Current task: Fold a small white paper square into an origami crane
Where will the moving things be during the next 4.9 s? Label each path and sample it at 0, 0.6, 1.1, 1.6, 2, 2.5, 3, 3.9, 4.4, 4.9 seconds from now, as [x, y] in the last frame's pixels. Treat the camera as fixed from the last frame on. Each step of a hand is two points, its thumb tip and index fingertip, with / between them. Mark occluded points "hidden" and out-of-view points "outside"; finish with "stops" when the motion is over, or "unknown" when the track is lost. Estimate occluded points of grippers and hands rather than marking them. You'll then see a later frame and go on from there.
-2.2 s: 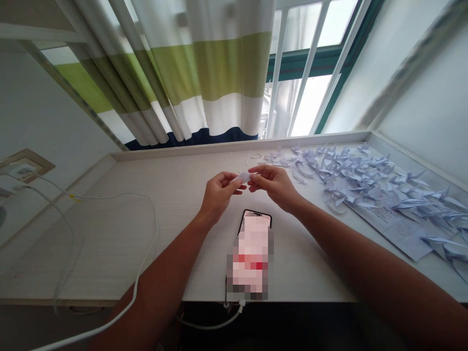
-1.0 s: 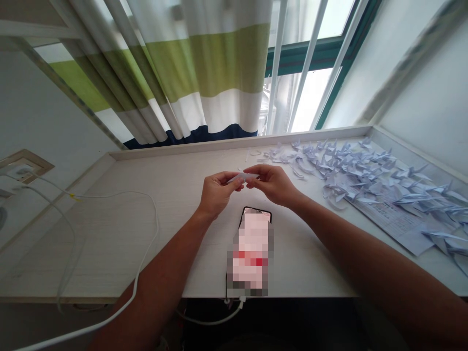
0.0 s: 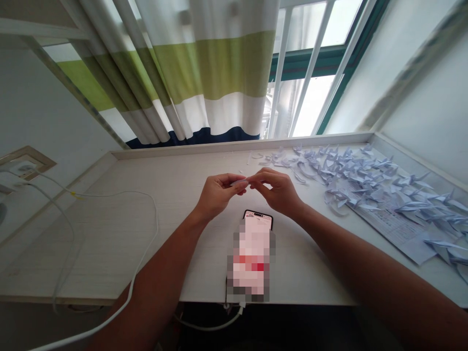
small white folded paper crane: [247, 181] [249, 182] [246, 184] [245, 179] [248, 182] [247, 184] [246, 171] [247, 177] stops
left hand: [252, 183]/[248, 179] [250, 182]/[249, 181] [251, 183]/[249, 183] [247, 182]/[248, 179] [250, 187]/[249, 182] [249, 184]/[246, 183] [242, 173]/[241, 173] [250, 180]/[247, 177] stops
right hand: [249, 182]/[245, 184] [247, 183]/[246, 182] [248, 185]/[244, 190] [245, 183]/[245, 179] [246, 185]/[247, 183] [248, 181]/[249, 184] [251, 178]/[249, 173] [247, 178]/[248, 178] stops

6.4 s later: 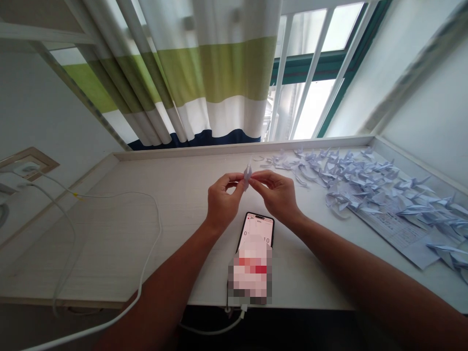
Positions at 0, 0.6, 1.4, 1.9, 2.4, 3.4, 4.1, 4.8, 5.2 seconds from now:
small white folded paper crane: [247, 177] [247, 182] [240, 184] [246, 185] [250, 187] [245, 184] [250, 186] [244, 180] [245, 181]
left hand: [247, 179]/[247, 176] [250, 180]/[242, 172] [246, 178]/[243, 185] [248, 181]/[248, 187] [252, 184]/[253, 190] [250, 182]/[244, 189] [257, 192]/[251, 192] [248, 179]/[245, 179] [250, 182]/[247, 186]
right hand: [248, 179]/[249, 178] [248, 180]/[255, 176] [243, 196]/[241, 189] [245, 187]/[248, 190] [248, 180]/[254, 186] [245, 186]/[249, 174] [249, 177]/[253, 181] [243, 183]/[244, 178] [245, 181]/[246, 185]

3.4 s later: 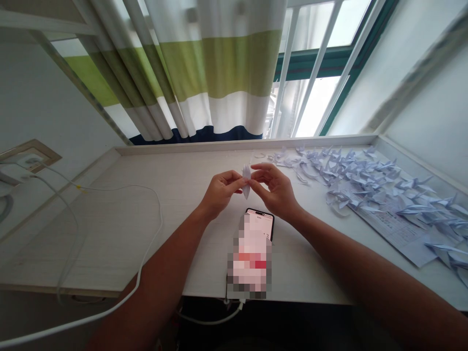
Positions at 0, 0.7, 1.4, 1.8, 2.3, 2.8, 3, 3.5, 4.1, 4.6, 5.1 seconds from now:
small white folded paper crane: [246, 180] [251, 182] [245, 176] [246, 177] [246, 176] [245, 174] [245, 178] [244, 176] [246, 171] [249, 171] [249, 168]
left hand: [251, 178]/[245, 185] [258, 188]/[252, 188] [249, 175]/[246, 176] [252, 178]/[248, 182] [251, 179]/[246, 184] [249, 174]/[244, 180] [250, 178]/[243, 186] [250, 176]/[237, 174] [248, 173]/[243, 172] [251, 176]/[245, 170] [252, 176]/[248, 167]
right hand: [246, 181]/[250, 170] [250, 173]/[254, 177] [244, 179]/[245, 174] [246, 177]/[247, 181] [242, 184]/[247, 189] [242, 182]/[245, 186] [247, 183]/[246, 186] [246, 183]/[249, 177] [247, 178]/[246, 173] [250, 175]/[250, 172] [248, 177]/[250, 172]

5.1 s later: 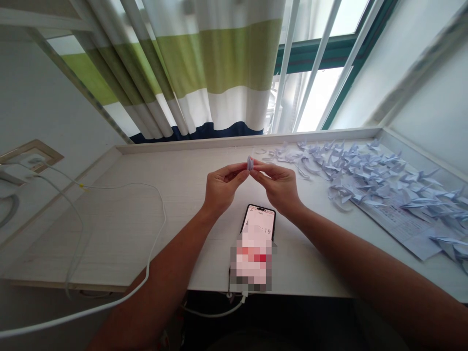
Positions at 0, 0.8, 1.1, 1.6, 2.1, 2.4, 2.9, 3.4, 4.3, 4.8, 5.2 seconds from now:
small white folded paper crane: [250, 164] [249, 167] [249, 168] [249, 168] [251, 177] [251, 174] [249, 173] [251, 177] [250, 176] [250, 171] [249, 172]
left hand: [253, 172]/[249, 162] [252, 172]/[245, 166] [253, 172]/[251, 168] [252, 173]/[250, 170] [251, 177]/[252, 177] [252, 175]/[254, 174] [251, 177]/[252, 175] [254, 180]/[253, 179] [254, 179]/[253, 178] [255, 173]/[251, 172] [256, 176]/[253, 176]
right hand: [249, 173]/[251, 167] [251, 170]/[259, 169] [250, 173]/[258, 166] [249, 175]/[252, 169] [251, 177]/[246, 167] [252, 174]/[253, 172] [254, 175]/[256, 175] [252, 179]/[253, 175] [251, 177]/[251, 178] [258, 164]/[254, 172] [251, 174]/[254, 176]

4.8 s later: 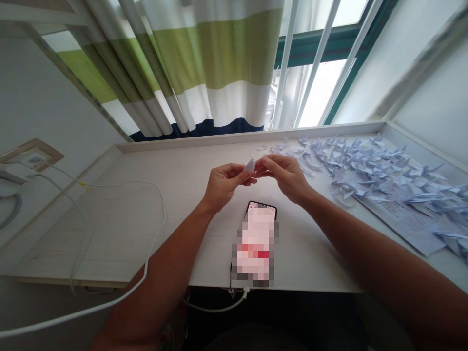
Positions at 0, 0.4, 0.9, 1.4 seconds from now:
right hand: [258, 160]/[255, 168] [251, 171]/[255, 172] [255, 167]/[250, 164] [252, 173]/[251, 176]

